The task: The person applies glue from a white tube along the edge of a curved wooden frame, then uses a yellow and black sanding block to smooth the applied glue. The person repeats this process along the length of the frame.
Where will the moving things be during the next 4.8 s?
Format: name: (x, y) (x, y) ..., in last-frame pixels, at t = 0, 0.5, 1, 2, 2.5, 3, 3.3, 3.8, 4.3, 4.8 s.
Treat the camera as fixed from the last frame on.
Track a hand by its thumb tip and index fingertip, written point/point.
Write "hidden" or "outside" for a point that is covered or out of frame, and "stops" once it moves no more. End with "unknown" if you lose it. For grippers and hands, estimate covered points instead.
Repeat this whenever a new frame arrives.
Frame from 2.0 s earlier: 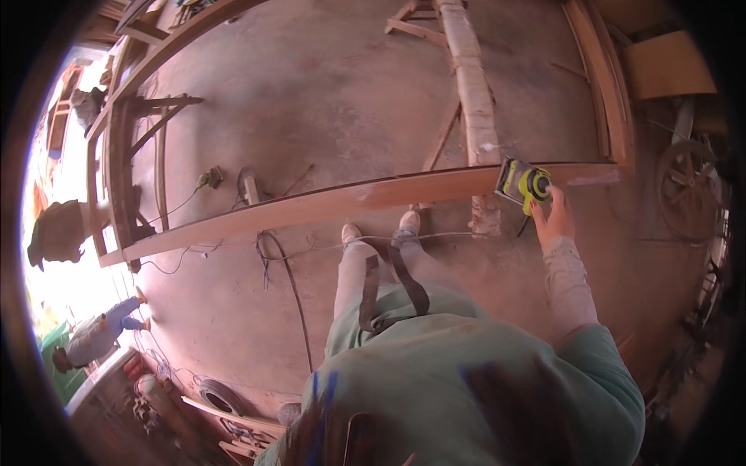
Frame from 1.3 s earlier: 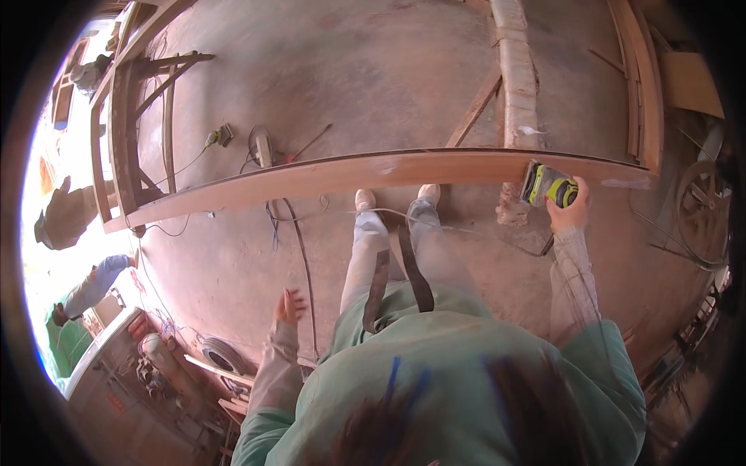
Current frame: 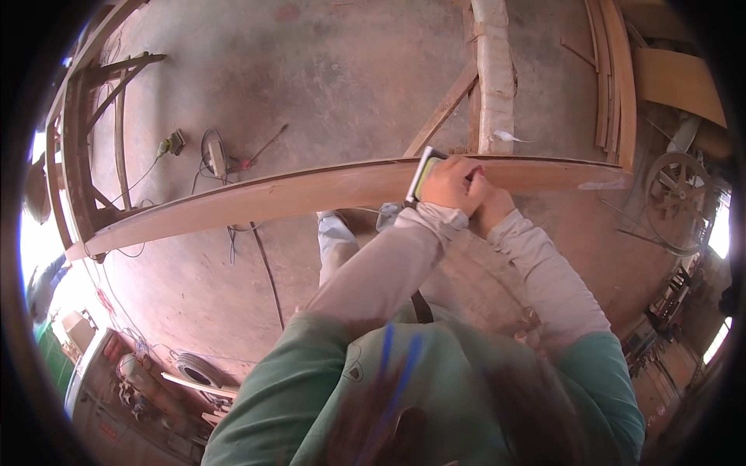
yellow-green and black palm sander: (429, 175) (297, 182) (411, 170) (304, 187) (406, 168) (313, 185) (298, 192) (438, 178) (298, 194) (434, 176)
left hand: (470, 174)/(472, 165) (271, 190)/(281, 181) (455, 174)/(457, 164) (288, 194)/(298, 186) (456, 176)/(459, 167) (298, 192)/(306, 185) (277, 195)/(286, 190) (490, 188)/(492, 178) (272, 204)/(282, 196) (489, 181)/(490, 169)
right hand: (458, 209)/(456, 189) (287, 215)/(285, 203) (435, 208)/(435, 181) (303, 222)/(299, 208) (431, 212)/(436, 186) (312, 223)/(310, 211) (289, 222)/(287, 206) (462, 219)/(463, 192) (284, 228)/(280, 206) (468, 218)/(471, 193)

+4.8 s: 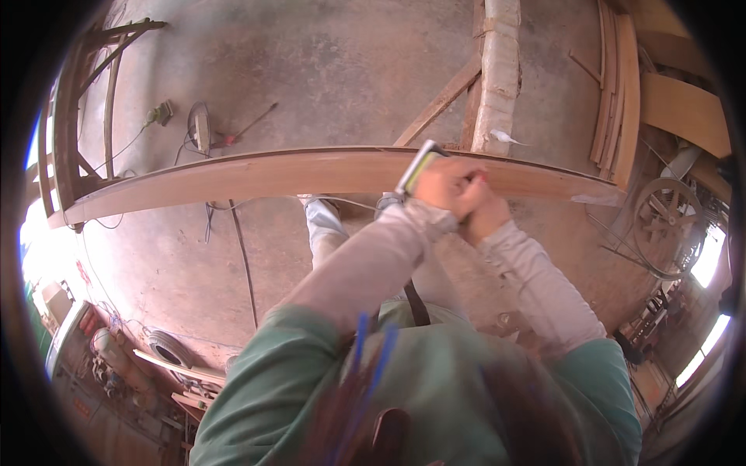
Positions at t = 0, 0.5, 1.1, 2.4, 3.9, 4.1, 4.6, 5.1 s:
yellow-green and black palm sander: (420, 169) (336, 163) (404, 171) (443, 178) (526, 274) (519, 280) (529, 239) (428, 196)
small white glue bottle with long nozzle: (501, 136) (501, 136) (501, 136) (501, 136) (501, 136) (490, 132) (319, 193) (247, 226)
left hand: (479, 180)/(481, 168) (328, 173)/(333, 162) (460, 183)/(461, 173) (501, 196)/(493, 182) (481, 140)/(490, 118) (468, 134)/(474, 122) (314, 198)/(314, 195) (256, 225)/(260, 237)
right hand: (452, 217)/(457, 191) (334, 206)/(333, 198) (433, 221)/(433, 188) (462, 225)/(469, 188) (520, 289)/(548, 277) (514, 296)/(541, 285) (524, 264)/(556, 243) (446, 225)/(459, 183)

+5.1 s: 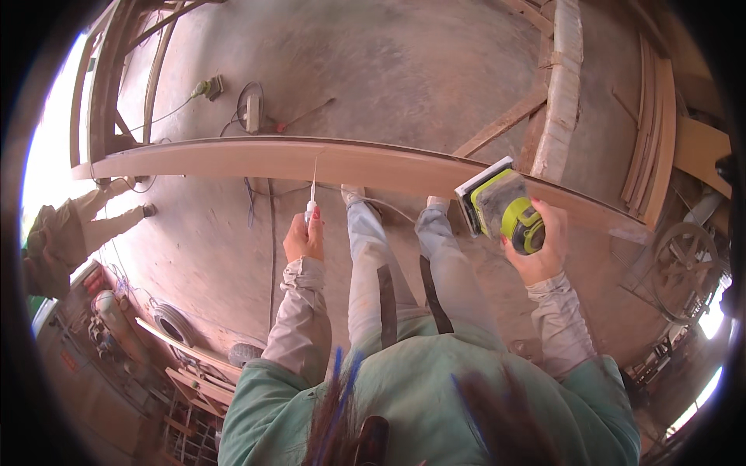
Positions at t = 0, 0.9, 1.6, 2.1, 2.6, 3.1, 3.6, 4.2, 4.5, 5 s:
yellow-green and black palm sander: (501, 207) (474, 212) (454, 200) (313, 173) (380, 164) (270, 143) (365, 158) (306, 137) (374, 152) (290, 152)
small white glue bottle with long nozzle: (311, 210) (305, 204) (291, 207) (202, 202) (190, 172) (190, 135) (377, 132) (231, 119) (398, 124) (214, 148)
left hand: (316, 211)/(315, 225) (316, 205)/(304, 221) (301, 212)/(294, 226) (209, 208)/(231, 198) (206, 178)/(230, 162) (215, 133)/(223, 134) (410, 145)/(394, 129) (260, 118)/(267, 122) (424, 138)/(405, 133) (241, 143)/(246, 144)
right hand: (512, 237)/(534, 199) (488, 242)/(505, 200) (470, 226)/(478, 186) (322, 197)/(289, 180) (401, 188)/(367, 157) (250, 170)/(256, 149) (395, 185)/(407, 148) (287, 164)/(296, 136) (406, 181)/(418, 149) (266, 181)/(277, 165)

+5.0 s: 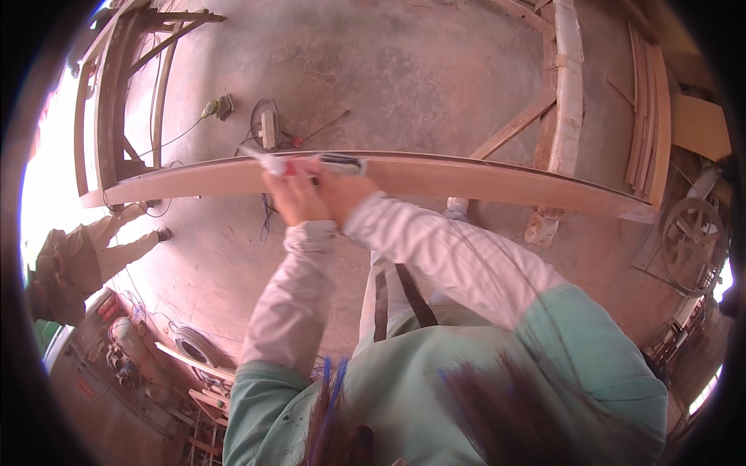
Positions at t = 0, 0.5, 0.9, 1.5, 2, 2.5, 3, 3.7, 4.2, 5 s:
yellow-green and black palm sander: (338, 167) (387, 172) (525, 218) (502, 222) (499, 221) (499, 217) (477, 197) (335, 158) (345, 155) (363, 149)
small white glue bottle with long nozzle: (274, 164) (424, 129) (378, 204) (355, 214) (346, 218) (363, 204) (330, 209) (265, 153) (425, 148) (308, 133)
left hand: (292, 159)/(295, 160) (432, 138)/(420, 136) (380, 214)/(373, 214) (359, 215)/(346, 230) (351, 220)/(338, 232) (367, 210)/(352, 222) (335, 214)/(335, 220) (275, 153)/(287, 152) (440, 155)/(427, 150) (322, 134)/(323, 138)
right hand: (314, 195)/(320, 179) (421, 181)/(429, 146) (531, 239)/(544, 208) (512, 248)/(525, 214) (512, 248)/(523, 211) (512, 243)/(522, 209) (491, 224)/(491, 189) (309, 195)/(300, 180) (433, 199)/(428, 174) (342, 184)/(333, 166)

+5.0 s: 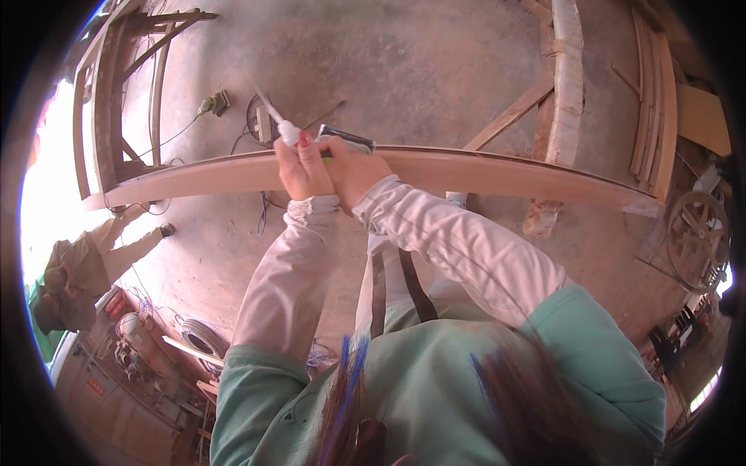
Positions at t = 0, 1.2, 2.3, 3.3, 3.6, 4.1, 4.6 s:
yellow-green and black palm sander: (345, 144) (345, 162) (335, 171) (488, 206) (496, 205) (480, 210) (478, 210)
small white glue bottle with long nozzle: (288, 132) (284, 163) (261, 178) (396, 170) (347, 209) (346, 205) (338, 209)
left hand: (300, 133)/(305, 136) (293, 165)/(305, 167) (270, 177)/(280, 178) (405, 179)/(396, 177) (351, 216)/(344, 221) (350, 209)/(339, 221) (344, 213)/(332, 226)
right hand: (326, 180)/(317, 163) (329, 206)/(319, 194) (298, 215)/(288, 201) (499, 230)/(500, 199) (510, 231)/(518, 198) (494, 235)/(502, 200) (496, 235)/(501, 200)

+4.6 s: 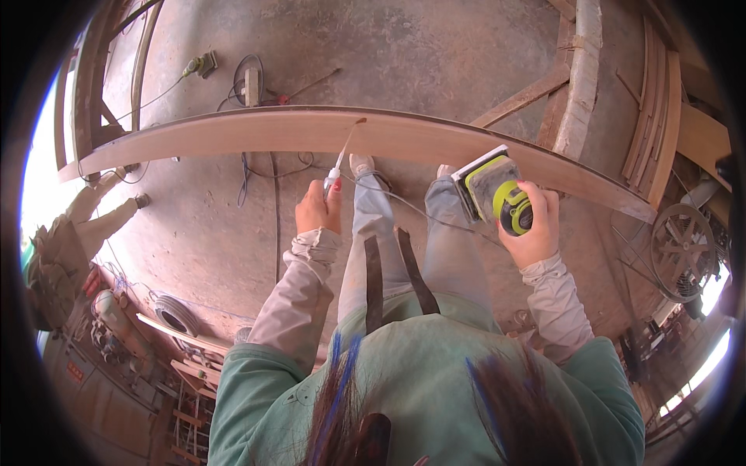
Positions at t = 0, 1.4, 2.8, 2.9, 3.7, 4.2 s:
yellow-green and black palm sander: (493, 192) (340, 111) (415, 118) (429, 120) (306, 109) (339, 115)
small white glue bottle with long nozzle: (332, 179) (267, 85) (361, 85) (382, 86) (220, 101) (261, 104)
left hand: (338, 183)/(323, 199) (285, 88)/(292, 93) (376, 93)/(368, 99) (398, 95)/(389, 101) (236, 101)/(260, 104) (276, 106)/(288, 100)
right hand: (508, 220)/(521, 183) (306, 147)/(314, 120) (373, 160)/(375, 125) (388, 161)/(392, 124) (276, 158)/(268, 144) (304, 168)/(291, 151)

